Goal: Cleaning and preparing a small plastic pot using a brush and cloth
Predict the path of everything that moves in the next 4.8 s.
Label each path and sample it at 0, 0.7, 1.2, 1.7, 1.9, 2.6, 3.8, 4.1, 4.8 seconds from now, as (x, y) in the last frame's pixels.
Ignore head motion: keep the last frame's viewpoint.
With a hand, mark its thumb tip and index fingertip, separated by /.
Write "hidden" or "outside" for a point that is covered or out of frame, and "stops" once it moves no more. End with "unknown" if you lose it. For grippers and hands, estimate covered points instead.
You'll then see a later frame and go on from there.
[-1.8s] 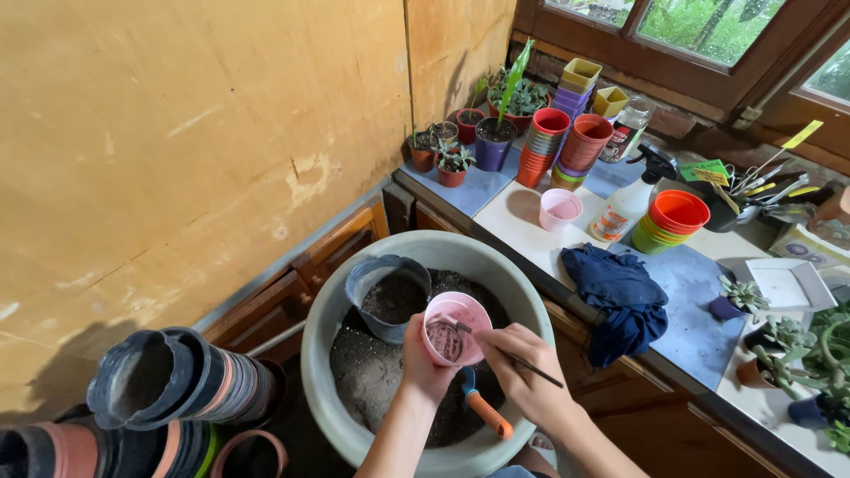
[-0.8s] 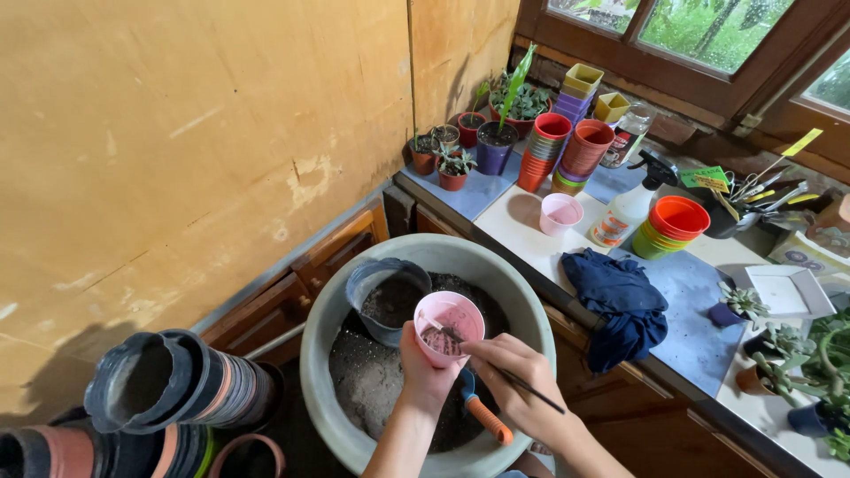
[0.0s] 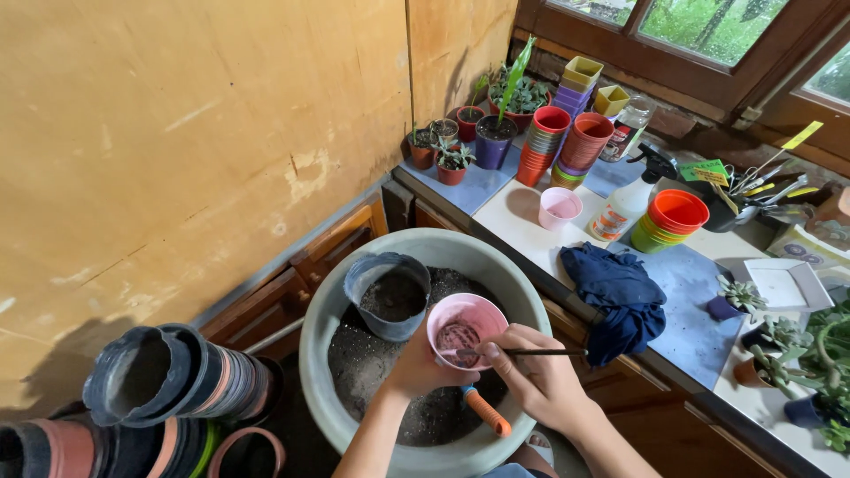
small pink plastic pot: (466, 332) (461, 324) (464, 327) (484, 329) (503, 333) (525, 338) (439, 310) (436, 301) (457, 287)
thin black paintbrush: (518, 352) (524, 353) (529, 349) (554, 366) (589, 375) (594, 380) (473, 331) (465, 336) (494, 297)
left hand: (476, 374)/(464, 310) (482, 360)/(449, 307) (480, 358)/(450, 310) (507, 357)/(467, 308) (524, 362)/(480, 306) (547, 369)/(502, 316) (450, 321)/(426, 285) (450, 323)/(415, 287) (475, 309)/(430, 272)
right hand: (491, 350)/(482, 351) (498, 340)/(484, 335) (507, 336)/(492, 332) (528, 351)/(510, 345) (559, 361)/(538, 352) (563, 370)/(543, 368) (448, 318)/(437, 307) (435, 323)/(425, 320) (475, 289)/(467, 283)

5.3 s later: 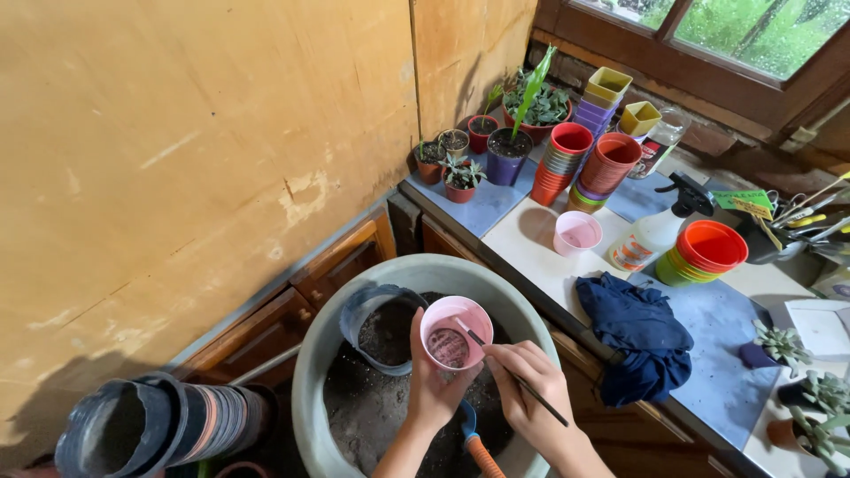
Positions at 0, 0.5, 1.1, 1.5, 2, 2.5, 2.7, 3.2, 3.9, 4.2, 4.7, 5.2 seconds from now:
small pink plastic pot: (456, 333) (464, 335) (465, 335) (448, 335) (472, 354) (475, 355) (473, 357) (467, 355) (464, 350) stops
thin black paintbrush: (513, 373) (525, 353) (507, 365) (548, 375) (550, 351) (542, 363) (534, 368) (539, 363) (522, 369) (525, 357) (536, 362) (545, 358)
left hand: (479, 364)/(419, 314) (481, 361)/(441, 316) (484, 365)/(441, 319) (467, 374)/(423, 305) (478, 399)/(446, 311) (480, 404)/(453, 316) (478, 404)/(452, 318) (477, 405)/(445, 317) (474, 391)/(437, 317) (478, 394)/(441, 319) (478, 384)/(436, 330) (485, 384)/(430, 316)
right hand: (490, 362)/(482, 352) (498, 345)/(488, 339) (490, 361)/(478, 356) (528, 375)/(511, 358) (530, 350)/(553, 359) (517, 362)/(546, 371) (512, 371)/(538, 375) (518, 362)/(550, 372) (502, 369)/(529, 376) (511, 362)/(541, 365) (514, 359)/(541, 370) (522, 353)/(551, 368)

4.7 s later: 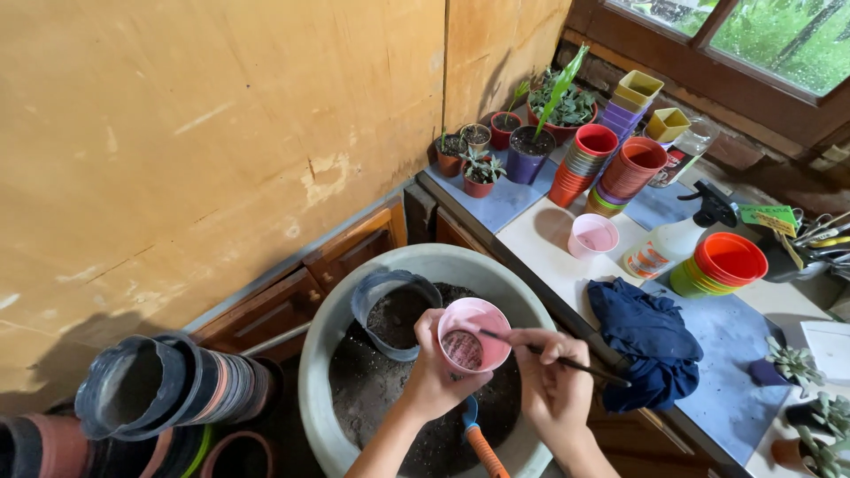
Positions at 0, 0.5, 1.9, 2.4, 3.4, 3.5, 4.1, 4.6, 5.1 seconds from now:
thin black paintbrush: (547, 355) (557, 351) (527, 343) (517, 358) (506, 378) (505, 377) (510, 385) (513, 393) (502, 413)
right hand: (525, 350)/(552, 362) (534, 345)/(562, 361) (513, 340)/(527, 352) (501, 353)/(506, 365) (483, 372)/(484, 387) (495, 368)/(490, 383) (497, 376)/(504, 409) (494, 385)/(488, 399) (479, 408)/(485, 432)

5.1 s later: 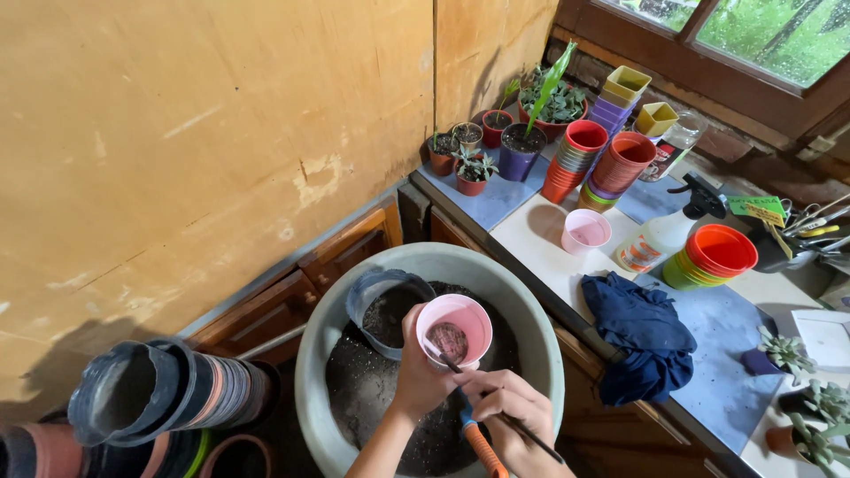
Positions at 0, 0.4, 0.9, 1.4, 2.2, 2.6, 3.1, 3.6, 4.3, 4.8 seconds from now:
small pink plastic pot: (453, 332) (459, 333) (460, 332) (456, 333) (462, 340) (457, 341) (469, 339) (459, 347) stops
thin black paintbrush: (497, 406) (518, 373) (513, 375) (504, 390) (497, 372) (503, 374) (495, 382) (495, 359) (489, 370) (496, 351)
left hand: (475, 368)/(432, 308) (479, 363)/(435, 309) (479, 363)/(433, 310) (477, 366)/(430, 309) (478, 360)/(438, 317) (469, 362)/(435, 311) (476, 363)/(449, 311) (471, 371)/(438, 316) (471, 367)/(435, 311) (466, 362)/(435, 309)
right hand: (474, 402)/(480, 426) (500, 366)/(501, 392) (491, 373)/(495, 398) (484, 385)/(492, 409) (496, 374)/(481, 390) (488, 372)/(476, 369) (478, 376)/(470, 371) (483, 358)/(474, 351) (471, 368)/(461, 367) (481, 349)/(472, 341)

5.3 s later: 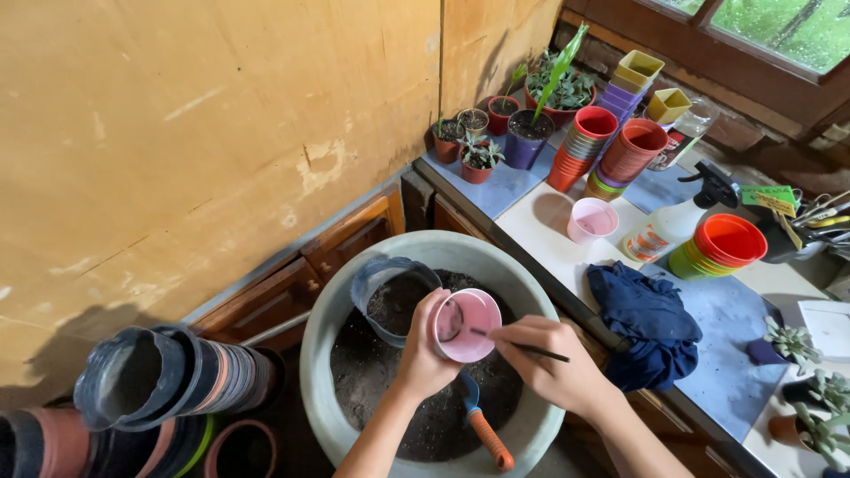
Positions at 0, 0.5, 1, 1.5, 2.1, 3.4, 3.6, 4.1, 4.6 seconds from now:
small pink plastic pot: (466, 325) (474, 328) (490, 310) (487, 305) (476, 308) (476, 327) (473, 326) (468, 325) (466, 324)
thin black paintbrush: (513, 343) (619, 305) (555, 336) (550, 338) (524, 372) (500, 368) (502, 363) (502, 355) (503, 350)
left hand: (475, 348)/(443, 293) (458, 355)/(476, 302) (479, 333)/(497, 277) (484, 327)/(484, 276) (445, 280)/(481, 287) (449, 289)/(483, 305) (447, 288)/(481, 305) (441, 288)/(476, 306) (440, 288)/(467, 304)
right hand: (499, 342)/(488, 336) (627, 315)/(619, 287) (557, 341)/(542, 325) (543, 340)/(531, 320) (513, 372)/(501, 361) (485, 360)/(477, 363) (488, 356)/(487, 366) (490, 348)/(479, 343) (493, 347)/(485, 345)

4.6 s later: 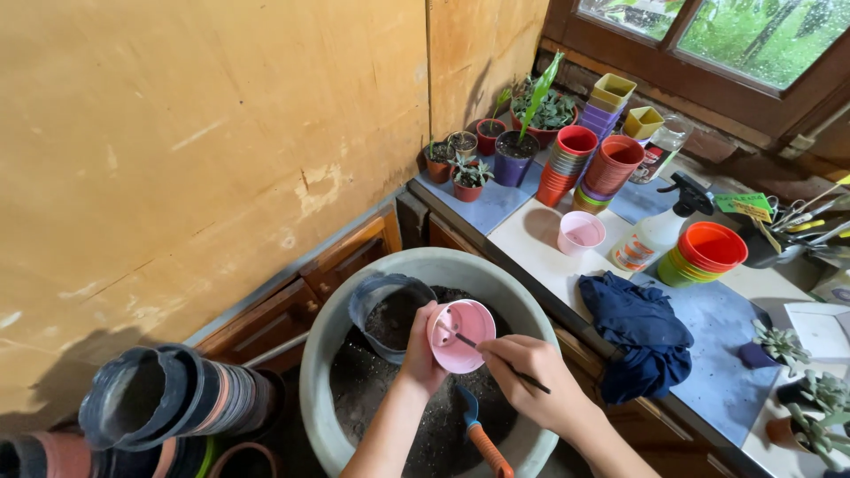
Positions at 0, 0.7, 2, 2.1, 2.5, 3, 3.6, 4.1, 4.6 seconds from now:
small pink plastic pot: (461, 336) (470, 334) (467, 346) (462, 341) (462, 340) (467, 330) (466, 338) (470, 394) (491, 367)
thin black paintbrush: (495, 358) (503, 357) (503, 357) (499, 351) (488, 378) (592, 361) (621, 342) (717, 369) (707, 345)
left hand: (434, 302)/(461, 316) (440, 302)/(471, 313) (450, 309)/(466, 325) (434, 302)/(466, 321) (433, 305)/(468, 319) (487, 341)/(436, 286) (466, 333)/(430, 298) (449, 361)/(465, 363) (463, 357)/(486, 369)
right hand: (485, 355)/(478, 354) (492, 352)/(489, 356) (487, 339)/(495, 375) (491, 330)/(472, 350) (472, 361)/(488, 391) (596, 338)/(578, 321) (618, 336)/(613, 327) (725, 412)/(709, 368) (619, 325)/(642, 297)

